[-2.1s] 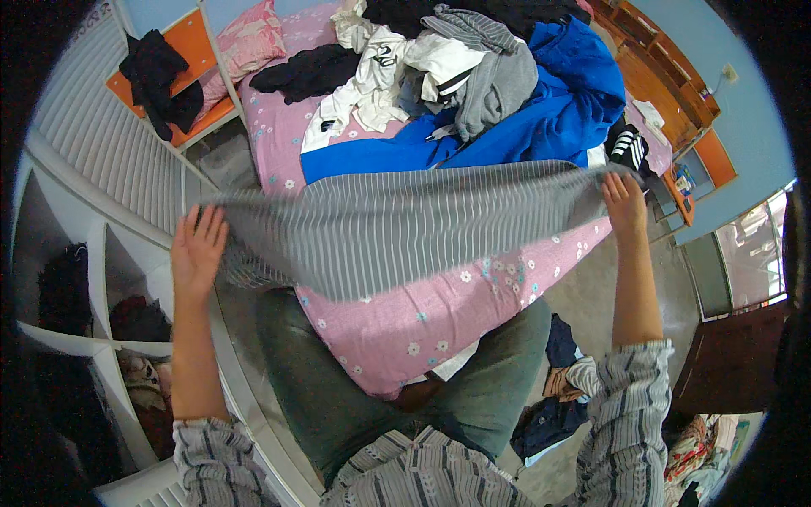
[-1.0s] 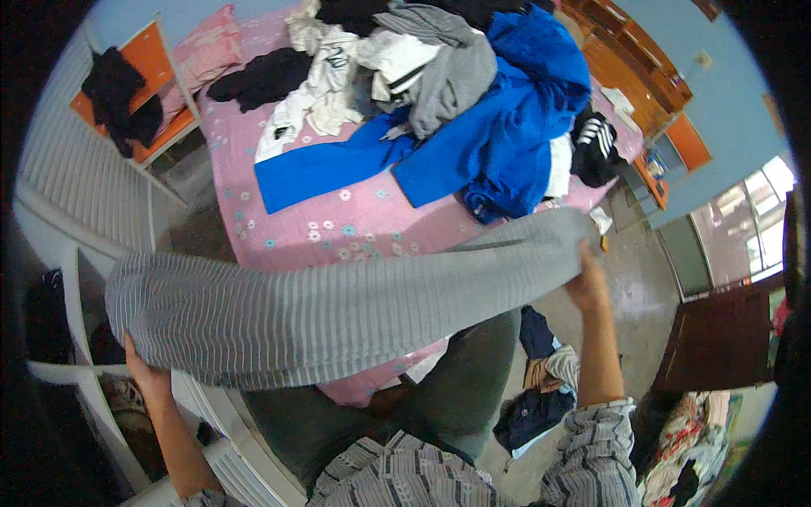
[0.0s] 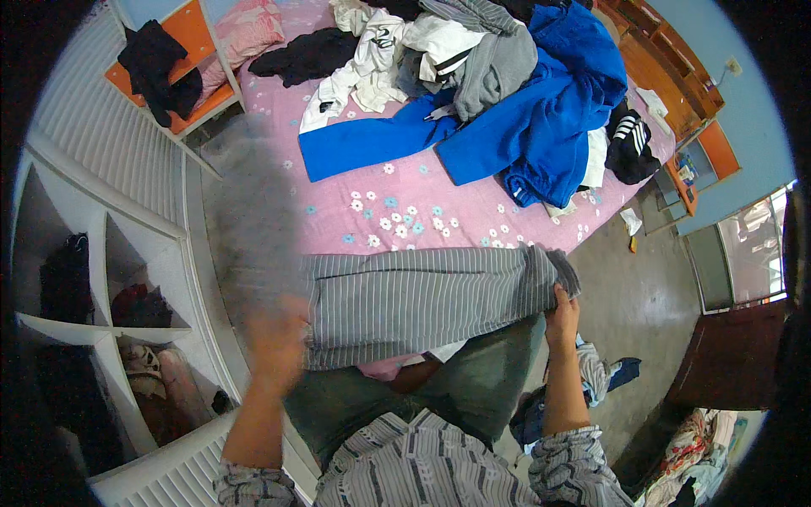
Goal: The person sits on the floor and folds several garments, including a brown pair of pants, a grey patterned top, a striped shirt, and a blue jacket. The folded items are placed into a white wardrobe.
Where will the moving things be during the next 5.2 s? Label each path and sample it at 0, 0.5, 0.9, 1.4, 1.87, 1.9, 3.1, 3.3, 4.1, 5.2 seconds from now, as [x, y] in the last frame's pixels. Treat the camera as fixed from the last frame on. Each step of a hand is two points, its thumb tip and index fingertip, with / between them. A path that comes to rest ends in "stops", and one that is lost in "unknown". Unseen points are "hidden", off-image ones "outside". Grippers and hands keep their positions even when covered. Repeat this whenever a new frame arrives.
grey striped pants: [374, 304] [392, 296] [382, 298] [383, 295] [621, 292] [631, 292] [592, 371] [588, 378] stops
blue track pants with white side stripes: [539, 101] [539, 101] [539, 101] [539, 101] [539, 101] [539, 101] [539, 104] [466, 205] [396, 266] [386, 177]
left hand: [286, 311]/[282, 285] [313, 310]/[298, 302] [324, 317]/[321, 312] [331, 328]/[324, 311] [367, 318]/[379, 307] [363, 317]/[376, 307] [358, 310]/[366, 305] [357, 307]/[366, 295] [263, 300]/[265, 285] [352, 259]/[349, 253]
right hand: [557, 288]/[554, 283] [471, 316]/[479, 298] [440, 329]/[463, 294] [429, 322]/[427, 309] [645, 335]/[635, 332] [650, 343]/[641, 338] [477, 205]/[476, 207] [366, 392]/[358, 381] [495, 224]/[500, 214] [480, 235]/[494, 233]

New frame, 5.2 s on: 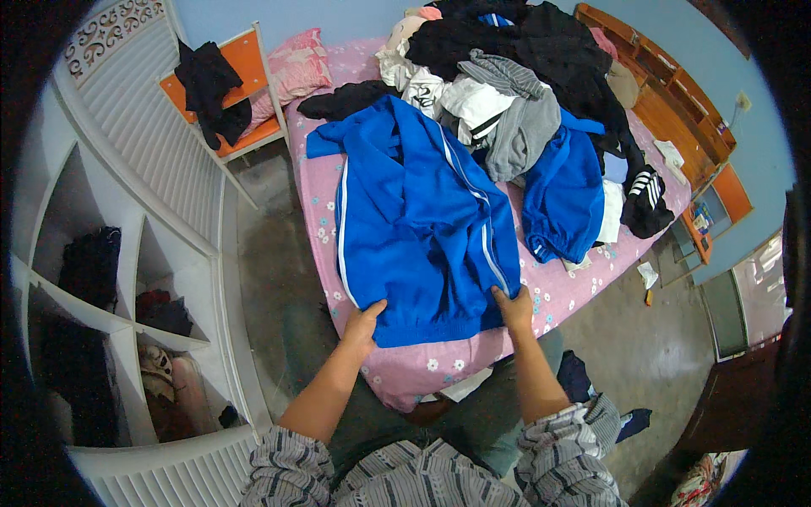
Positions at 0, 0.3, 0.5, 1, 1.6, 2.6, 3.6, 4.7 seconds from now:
blue track pants with white side stripes: [424, 228] [411, 282] [411, 288] [373, 291] [407, 308] [404, 233] [428, 289] [458, 239]
left hand: [384, 299]/[380, 294] [342, 371]/[339, 363] [351, 394]/[347, 382] [342, 410]/[350, 397] [450, 448]/[445, 416] [149, 210]/[173, 184] [303, 322]/[285, 296] [323, 335]/[300, 299]
right hand: [501, 286]/[514, 285] [519, 349]/[512, 355] [500, 375]/[504, 368] [375, 430]/[372, 372] [489, 412]/[466, 402] [666, 257]/[656, 242] [507, 319]/[501, 296] [501, 301]/[504, 277]

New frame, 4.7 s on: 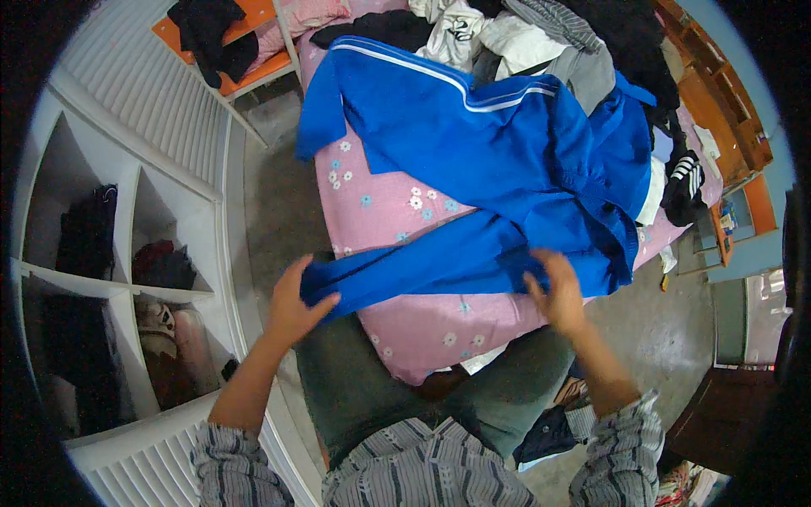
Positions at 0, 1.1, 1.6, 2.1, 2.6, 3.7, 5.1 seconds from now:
blue track pants with white side stripes: [501, 203] [482, 239] [503, 248] [505, 253] [490, 233] [440, 296] [418, 302]
left hand: [330, 296]/[306, 255] [285, 350]/[315, 373] [233, 338]/[231, 330] [297, 316]/[263, 295] [314, 348]/[292, 334] [196, 212]/[214, 203] [273, 355]/[280, 354]
right hand: [533, 273]/[540, 248] [609, 297]/[606, 298] [647, 298]/[642, 297] [579, 254]/[600, 232] [565, 218]/[569, 187] [639, 314]/[655, 304] [630, 315]/[618, 308]

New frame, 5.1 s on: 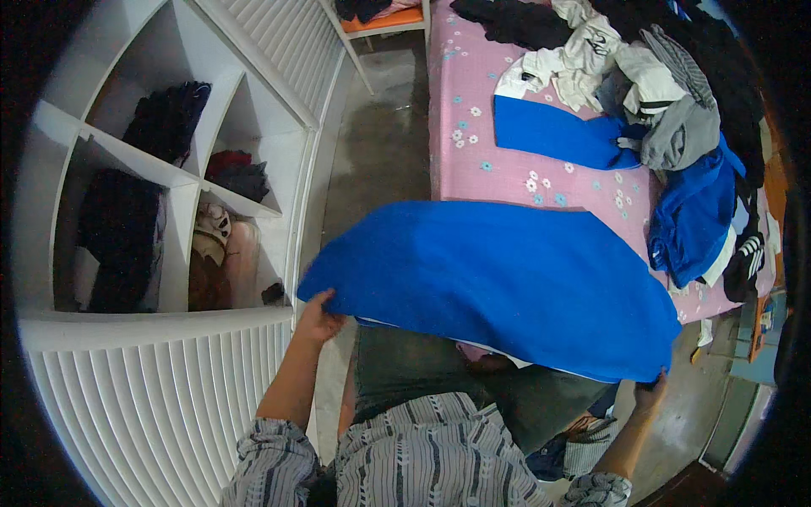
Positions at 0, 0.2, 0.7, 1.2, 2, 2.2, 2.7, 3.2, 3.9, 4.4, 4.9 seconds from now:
blue track pants with white side stripes: [494, 281] [504, 283] [471, 274] [493, 282] [509, 285] [507, 287] [477, 276] [527, 290] [549, 298] stops
left hand: [331, 289]/[337, 290] [358, 303]/[369, 305] [268, 258]/[258, 251] [300, 272]/[296, 271] [384, 290]/[394, 298] [362, 277]/[374, 282] [258, 247]/[262, 237] [383, 234]/[376, 199] [534, 343]/[537, 325] [536, 270]/[525, 249] [530, 344]/[540, 321]
right hand: [666, 366]/[657, 356] [650, 366]/[640, 359] [655, 369]/[643, 362] [671, 371]/[662, 359] [644, 372]/[621, 364] [644, 372]/[627, 361] [646, 374]/[638, 361] [645, 374]/[637, 361] [638, 373]/[631, 360] [636, 372]/[627, 358] [636, 367]/[646, 374]

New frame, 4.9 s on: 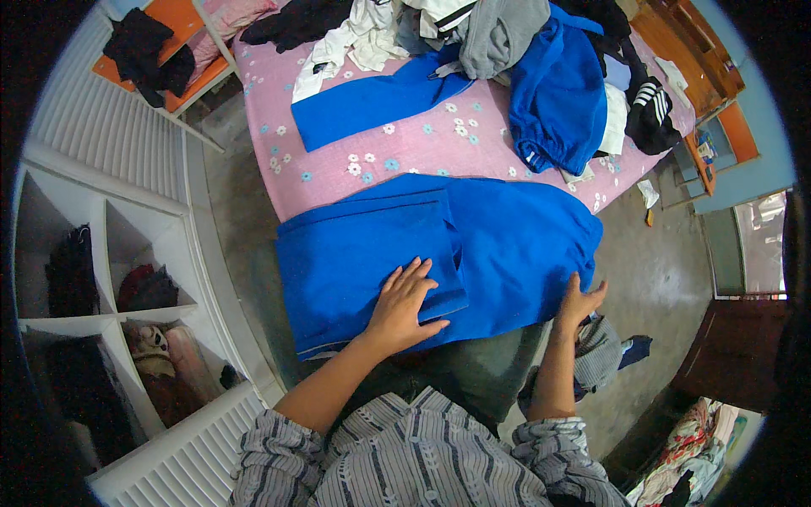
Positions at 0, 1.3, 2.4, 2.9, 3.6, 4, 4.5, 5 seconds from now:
blue track pants with white side stripes: [444, 260] [439, 256] [428, 260] stops
left hand: [437, 313]/[433, 288] [368, 283]/[371, 287] [348, 291]/[350, 278] [301, 295]/[308, 284] [294, 286]/[311, 274] [299, 293]/[314, 279] [277, 287]/[288, 265] [298, 306]/[305, 292]
right hand: [576, 273]/[592, 272] [448, 284]/[442, 280] [464, 302]/[459, 297] [431, 318]/[438, 296] [424, 321]/[441, 323] [418, 312]/[433, 316] [460, 326]/[459, 308] [451, 320]/[447, 309]

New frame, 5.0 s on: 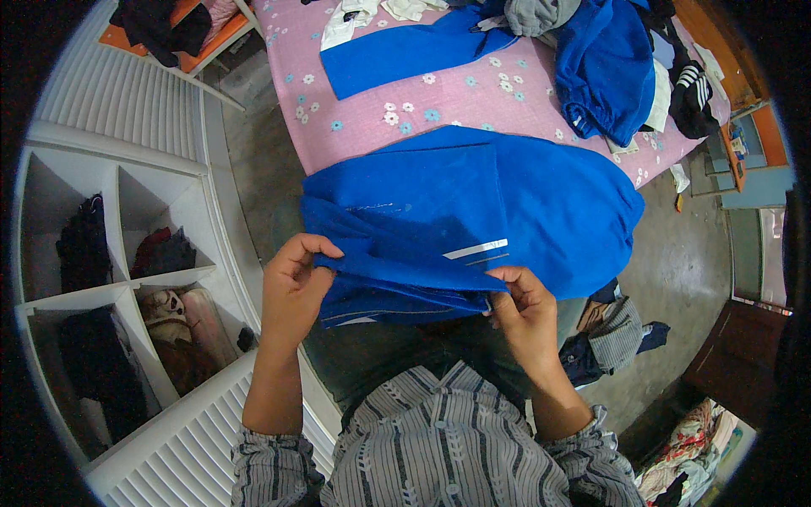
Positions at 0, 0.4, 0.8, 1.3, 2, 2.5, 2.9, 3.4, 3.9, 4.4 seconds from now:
left hand: [326, 268]/[335, 251] [326, 262]/[327, 246] [302, 247]/[311, 231] [289, 250]/[300, 239] [327, 259]/[331, 237] [320, 229]/[320, 215] [321, 218]/[325, 208] [317, 218]/[319, 215] [322, 218]/[326, 220] [322, 218]/[327, 223]
right hand: [494, 289]/[490, 276] [468, 298]/[475, 280] [483, 308]/[478, 286] [468, 337]/[450, 313] [463, 326]/[464, 306] [480, 309]/[477, 305] [483, 306]/[470, 304] [466, 324]/[455, 316] [471, 322]/[464, 313] [475, 320]/[466, 315]

